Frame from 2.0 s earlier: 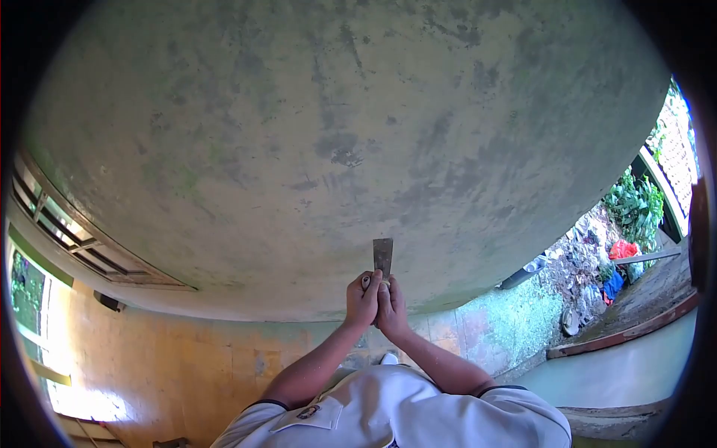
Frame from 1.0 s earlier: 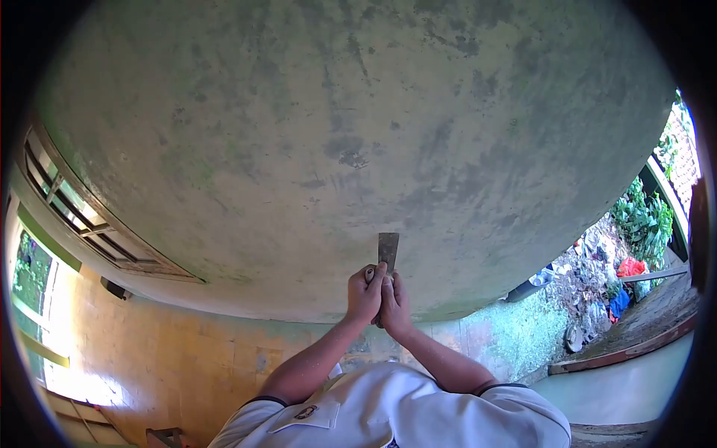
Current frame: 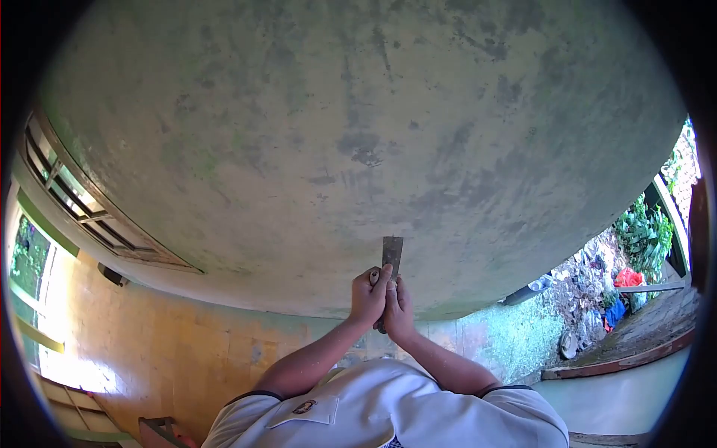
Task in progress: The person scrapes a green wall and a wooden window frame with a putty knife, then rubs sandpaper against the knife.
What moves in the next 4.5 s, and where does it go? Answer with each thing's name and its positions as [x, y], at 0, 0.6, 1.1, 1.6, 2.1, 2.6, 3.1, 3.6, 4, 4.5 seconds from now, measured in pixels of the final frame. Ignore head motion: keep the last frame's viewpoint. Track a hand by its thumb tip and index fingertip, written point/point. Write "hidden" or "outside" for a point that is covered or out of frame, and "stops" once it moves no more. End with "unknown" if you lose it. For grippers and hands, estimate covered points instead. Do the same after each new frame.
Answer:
putty knife with green-black handle: [391, 270] [390, 270] [389, 289] [391, 273] [390, 267] [383, 275] [381, 281] [382, 265] [387, 254] [394, 264]
small roll of sandpaper: [374, 277] [374, 277] [373, 297] [373, 279] [373, 275] [367, 283] [366, 288] [363, 272] [368, 259] [375, 269]
left hand: [389, 266]/[381, 287] [388, 267]/[381, 287] [389, 286]/[383, 306] [389, 269]/[380, 289] [387, 263]/[383, 284] [380, 272]/[372, 295] [379, 276]/[372, 299] [379, 260]/[370, 283] [385, 247]/[376, 270] [390, 258]/[384, 281]
right hand: [391, 283]/[382, 280] [391, 282]/[384, 275] [389, 301]/[384, 293] [394, 284]/[383, 280] [392, 279]/[383, 276] [384, 287]/[376, 290] [384, 291]/[375, 294] [382, 277]/[374, 278] [385, 263]/[376, 264] [394, 274]/[383, 274]

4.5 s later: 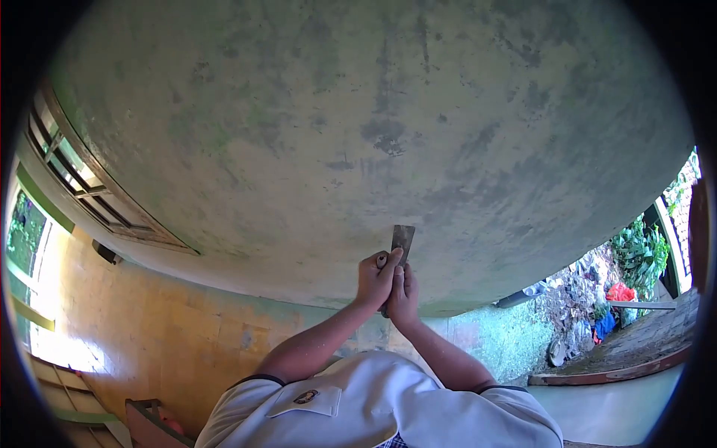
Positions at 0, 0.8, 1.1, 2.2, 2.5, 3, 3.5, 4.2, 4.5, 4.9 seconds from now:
putty knife with green-black handle: [400, 258] [397, 273] [396, 274] [401, 257] [397, 279] [398, 275] [400, 260] [400, 268] [401, 255] [403, 254]
small roll of sandpaper: [381, 261] [380, 278] [378, 279] [383, 261] [380, 284] [381, 279] [380, 262] [382, 270] [383, 256] [385, 253]
left hand: [397, 251]/[389, 274] [396, 263]/[388, 285] [395, 269]/[386, 291] [401, 248]/[393, 274] [398, 268]/[388, 292] [398, 267]/[389, 290] [399, 250]/[389, 275] [399, 257]/[391, 281] [403, 245]/[392, 271] [406, 243]/[393, 268]
right hand: [400, 268]/[388, 267] [399, 279]/[388, 281] [396, 285]/[385, 287] [401, 267]/[390, 270] [400, 287]/[388, 291] [401, 284]/[391, 286] [400, 272]/[388, 275] [401, 280]/[390, 284] [402, 266]/[390, 268] [404, 262]/[392, 267]

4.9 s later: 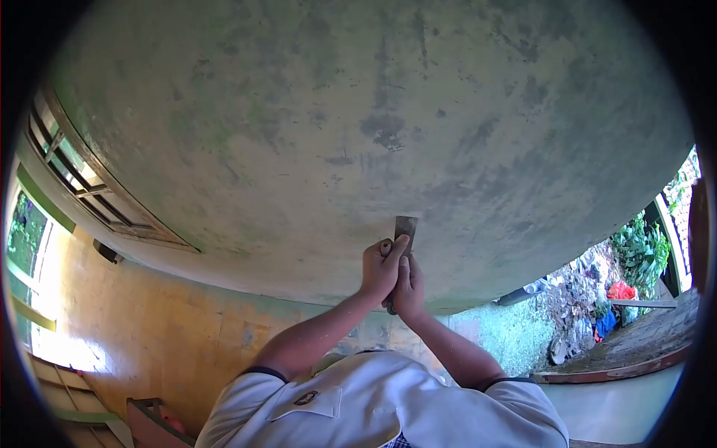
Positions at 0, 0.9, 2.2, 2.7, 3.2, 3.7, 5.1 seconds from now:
putty knife with green-black handle: [403, 250] [408, 235] [414, 210] [380, 290] [348, 301] [295, 298] [257, 269]
small roll of sandpaper: [385, 249] [389, 233] [389, 216] [365, 288] [326, 308] [273, 309] [247, 273]
left hand: [406, 239]/[394, 264] [411, 225]/[396, 251] [410, 205]/[402, 229] [380, 277]/[372, 297] [336, 294]/[340, 306] [282, 298]/[286, 306] [255, 271]/[261, 278]
right hand: [404, 258]/[393, 264] [407, 247]/[394, 248] [415, 222]/[399, 215] [381, 301]/[374, 298] [373, 315]/[374, 300] [300, 306]/[302, 292] [253, 280]/[249, 276]

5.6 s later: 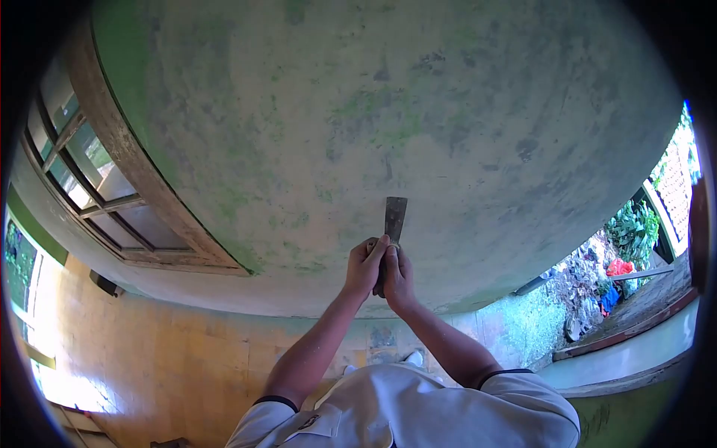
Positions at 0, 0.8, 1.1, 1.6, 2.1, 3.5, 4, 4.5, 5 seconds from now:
putty knife with green-black handle: [392, 240] [380, 247] [369, 326] [379, 316] [476, 287] [627, 182] [626, 191] [625, 191] [552, 237]
small roll of sandpaper: [371, 246] [359, 251] [350, 326] [368, 332] [448, 323] hidden hidden hidden [470, 310]
left hand: [383, 237]/[387, 252] [373, 240]/[376, 254] [363, 318]/[364, 326] [367, 317]/[370, 327] [451, 301]/[457, 305] [455, 291]/[459, 293] [457, 292]/[461, 296] [460, 294]/[464, 296] [468, 294]/[469, 294]
right hand: [392, 248]/[380, 252] [382, 253]/[371, 254] [366, 337]/[368, 338] [392, 321]/[392, 310] [483, 277]/[481, 278] [645, 206]/[632, 196] [643, 217]/[630, 207] [642, 215]/[630, 204] [566, 245]/[539, 242]

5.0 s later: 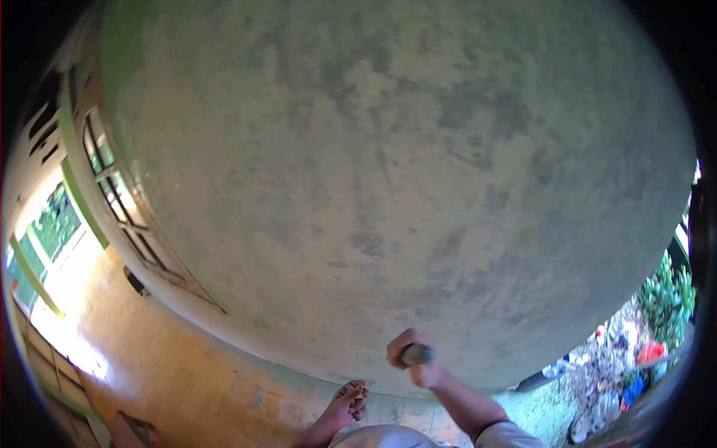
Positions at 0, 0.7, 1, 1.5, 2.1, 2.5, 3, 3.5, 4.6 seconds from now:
putty knife with green-black handle: [412, 354] [348, 377] [305, 366] [248, 352] [136, 223] [121, 180] [115, 158] [104, 96] [107, 104]
small roll of sandpaper: [356, 401] [320, 401] [268, 388] [221, 377] [208, 376] stops
left hand: [359, 386]/[363, 386] [335, 392]/[338, 391] [272, 370]/[276, 369] [221, 359]/[226, 359] [197, 358]/[209, 360] [191, 358]/[202, 360] [196, 359]/[208, 360] stops
right hand: [418, 370]/[400, 355] [356, 356]/[343, 361] [330, 347]/[318, 355] [263, 332]/[255, 337] [126, 233]/[145, 205] [131, 198]/[115, 195] [123, 172]/[115, 174] [89, 86]/[100, 72] [89, 99]/[103, 67]

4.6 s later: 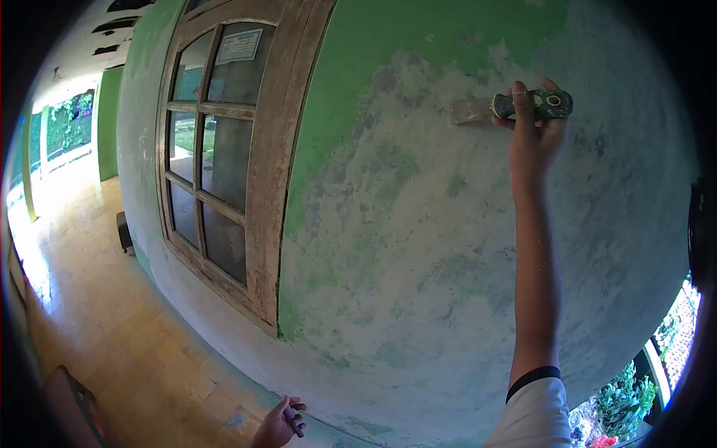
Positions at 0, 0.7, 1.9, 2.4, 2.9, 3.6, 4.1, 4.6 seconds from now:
putty knife with green-black handle: [506, 108] [536, 127] [501, 109] [502, 112] [478, 184] [392, 428] [435, 418] [485, 411]
small roll of sandpaper: [292, 421] [291, 426] [285, 417] [288, 415] [298, 416] [353, 434] [422, 436] [479, 418]
left hand: [283, 398]/[296, 401] [279, 401]/[293, 404] [276, 400]/[288, 403] [282, 395]/[292, 400] [290, 396]/[299, 403] [359, 415]/[363, 434] [431, 416]/[434, 428] [493, 414]/[491, 411]
right hand: [518, 87]/[534, 79] [586, 111]/[571, 97] [549, 86]/[528, 76] [564, 93]/[544, 86] [502, 167]/[472, 161] [385, 433]/[390, 425] [445, 429]/[445, 421] [484, 424]/[483, 416]

